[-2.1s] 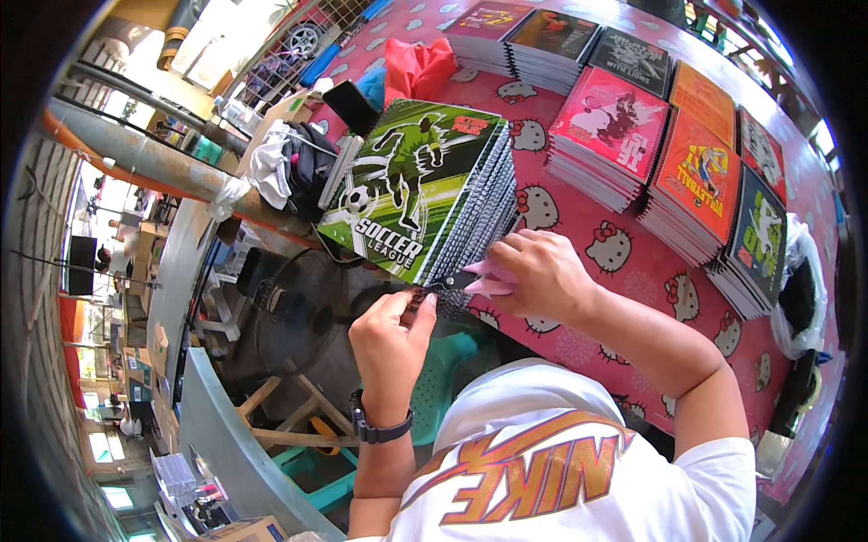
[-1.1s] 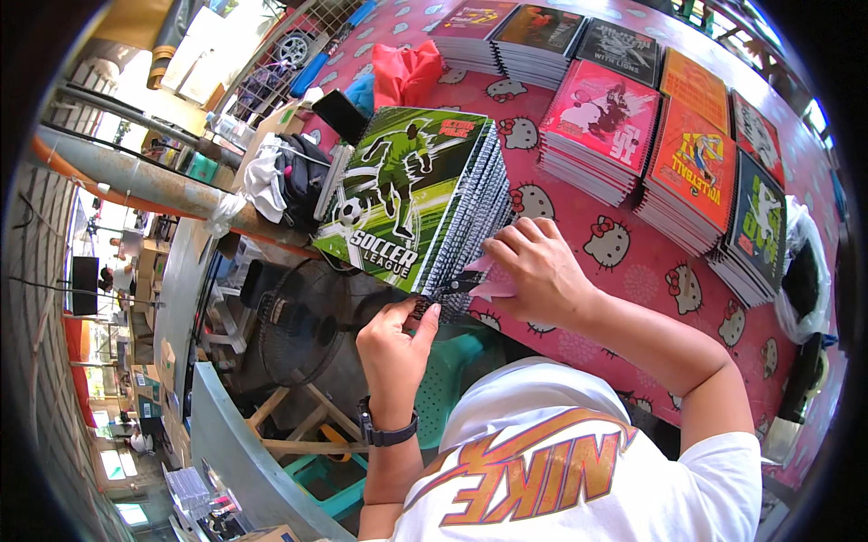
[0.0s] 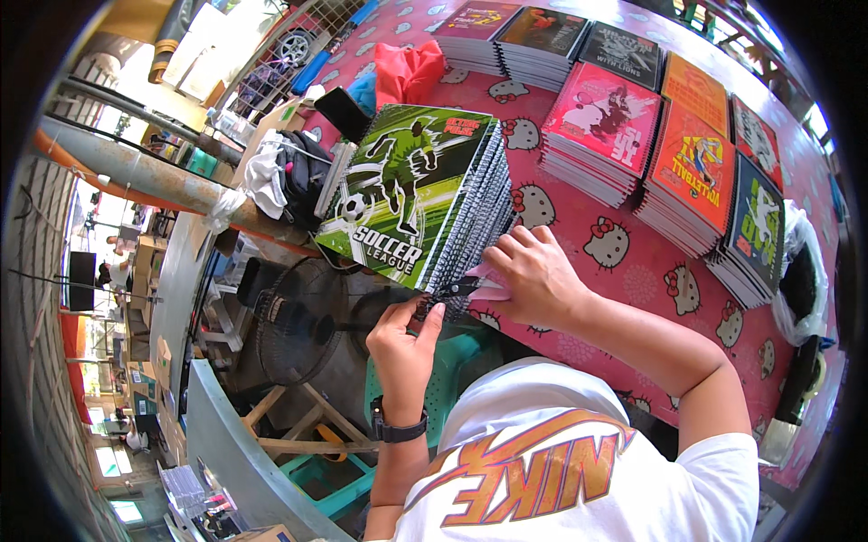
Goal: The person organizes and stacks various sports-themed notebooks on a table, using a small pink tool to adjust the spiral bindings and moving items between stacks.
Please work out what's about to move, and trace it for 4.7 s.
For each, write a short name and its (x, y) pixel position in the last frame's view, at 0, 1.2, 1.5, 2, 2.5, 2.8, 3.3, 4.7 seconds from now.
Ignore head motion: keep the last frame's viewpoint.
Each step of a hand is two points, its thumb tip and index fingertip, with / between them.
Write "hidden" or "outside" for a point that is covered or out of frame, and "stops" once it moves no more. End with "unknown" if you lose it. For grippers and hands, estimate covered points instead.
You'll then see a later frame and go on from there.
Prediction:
pink-handled cutting pliers: (477, 285) (481, 290) (482, 290) (482, 293) (480, 293) (485, 296) (483, 295) (482, 305)
right hand: (487, 299)/(497, 266) (491, 309)/(496, 283) (492, 305)/(496, 272) (488, 311)/(496, 288) (491, 309)/(498, 281) (494, 318)/(501, 299) (486, 309)/(497, 282) (491, 320)/(496, 298)

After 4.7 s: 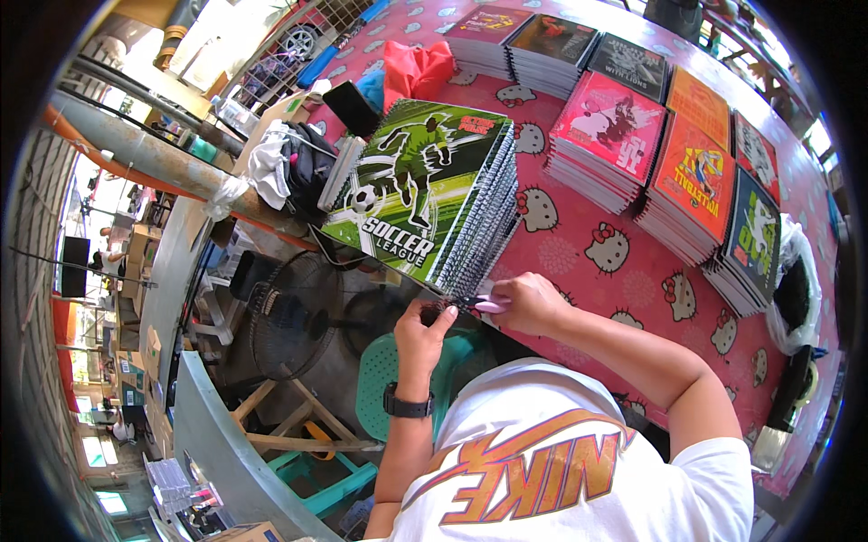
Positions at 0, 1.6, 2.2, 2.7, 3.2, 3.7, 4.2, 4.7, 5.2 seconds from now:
pink-handled cutting pliers: (484, 304) (487, 298) (512, 292) (552, 269) (552, 269) (552, 269) (552, 269) (552, 269) (508, 293)
bunch of black spiral offcuts: (431, 313) (446, 317) (448, 323) (505, 299) (560, 296) (664, 262) hidden hidden hidden
left hand: (451, 309)/(441, 305) (458, 312)/(447, 304) (459, 320)/(452, 312) (511, 308)/(508, 297) (553, 321)/(550, 303) (548, 335)/(552, 317) (524, 334)/(529, 317) (436, 319)/(421, 311) (465, 305)/(450, 303)
right hand: (492, 319)/(498, 298) (498, 314)/(502, 284) (519, 308)/(522, 281) (546, 271)/(548, 253) (558, 262)/(541, 266) (669, 234)/(662, 250) unknown

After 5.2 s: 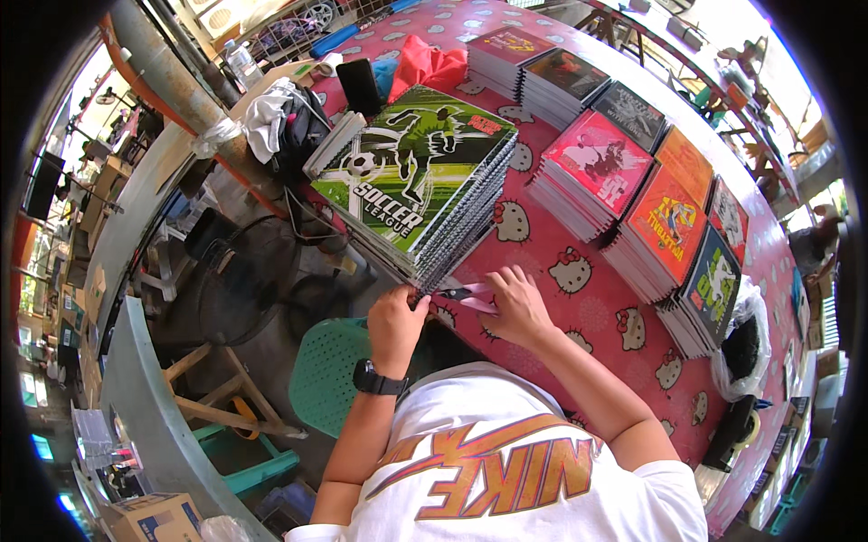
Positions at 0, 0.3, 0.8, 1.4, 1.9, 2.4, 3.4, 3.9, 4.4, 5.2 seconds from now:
pink-handled cutting pliers: (469, 294) (457, 290) (456, 293) (455, 291) (457, 294) (459, 295) (454, 298) stops
right hand: (484, 312)/(487, 282) (470, 313)/(472, 276) (464, 309)/(475, 292) (464, 311)/(474, 285) (469, 310)/(472, 280) (471, 311)/(478, 278) (461, 314)/(468, 283) (462, 314)/(472, 290) (456, 311)/(468, 288) (451, 311)/(467, 298)

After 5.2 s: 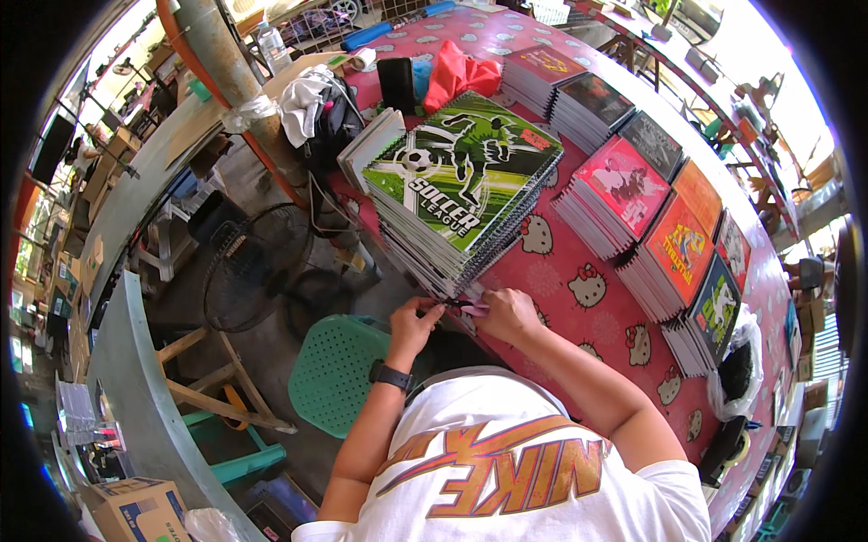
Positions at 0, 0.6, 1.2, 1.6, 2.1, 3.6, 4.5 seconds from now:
pink-handled cutting pliers: (472, 308) (474, 309) (495, 311) (565, 308) stops
left hand: (442, 306)/(434, 306) (444, 306)/(434, 305) (439, 313)/(430, 308) (553, 333)/(559, 320) (602, 377)/(605, 361) (539, 389)/(542, 378) (518, 381)/(522, 369)
right hand: (471, 315)/(486, 304) (478, 317)/(491, 295) (497, 317)/(507, 310) (577, 309)/(557, 303) (649, 322)/(638, 341) (714, 369)/(732, 371) (738, 390)/(746, 387)

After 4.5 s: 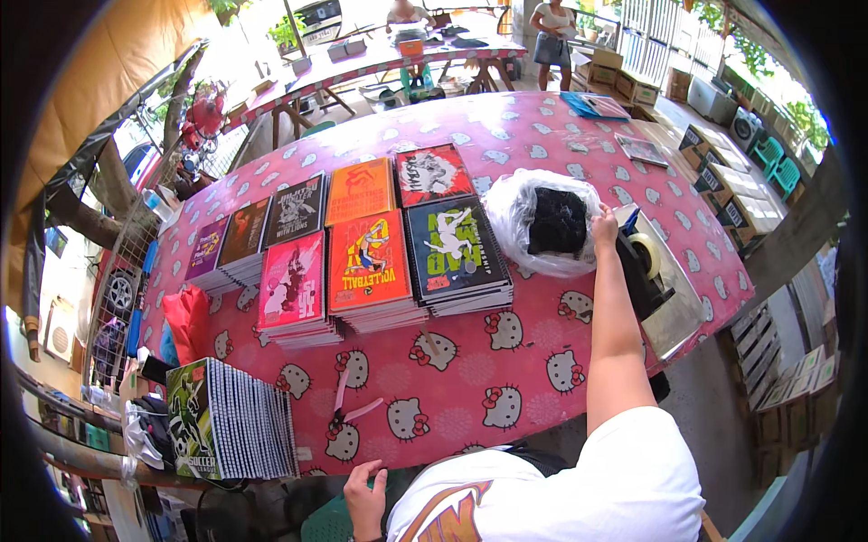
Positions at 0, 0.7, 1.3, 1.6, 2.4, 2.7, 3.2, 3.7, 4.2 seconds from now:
pink-handled cutting pliers: (345, 411) (345, 411) (345, 411) (345, 409) (262, 462) (262, 467) (265, 464) stops
left hand: (383, 473)/(377, 464) (384, 490)/(378, 482) (291, 510)/(285, 504) (198, 471)/(176, 457) (236, 452)/(198, 421) (237, 453)/(199, 421) unknown
right hand: (592, 217)/(598, 202) (584, 228)/(587, 220) (396, 415)/(381, 406) (370, 404)/(343, 386) (286, 470)/(253, 455) (277, 477)/(268, 470) (290, 477)/(268, 459) (290, 466)/(260, 453) (295, 472)/(263, 454)

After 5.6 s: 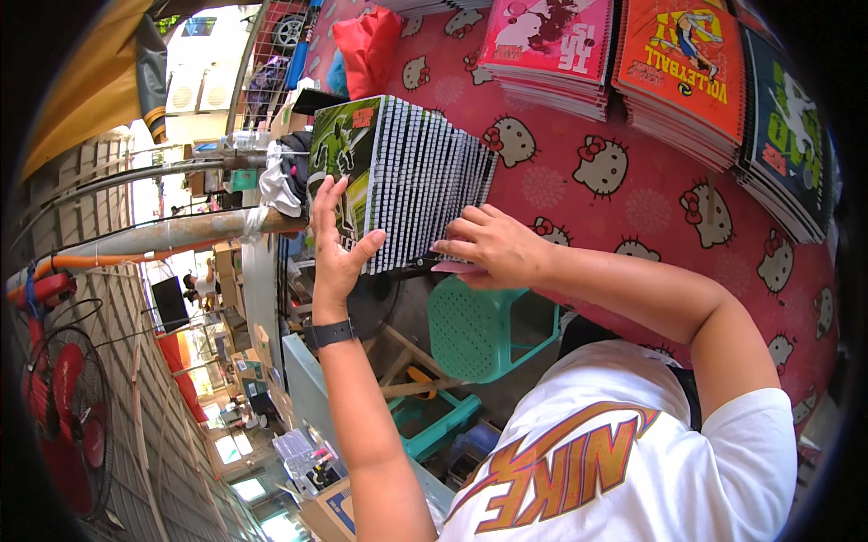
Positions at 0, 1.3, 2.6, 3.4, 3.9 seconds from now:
right hand: (469, 277)/(444, 247) (472, 275)/(465, 259) (470, 266)/(460, 257) (477, 276)/(463, 249) (478, 272)/(475, 256)

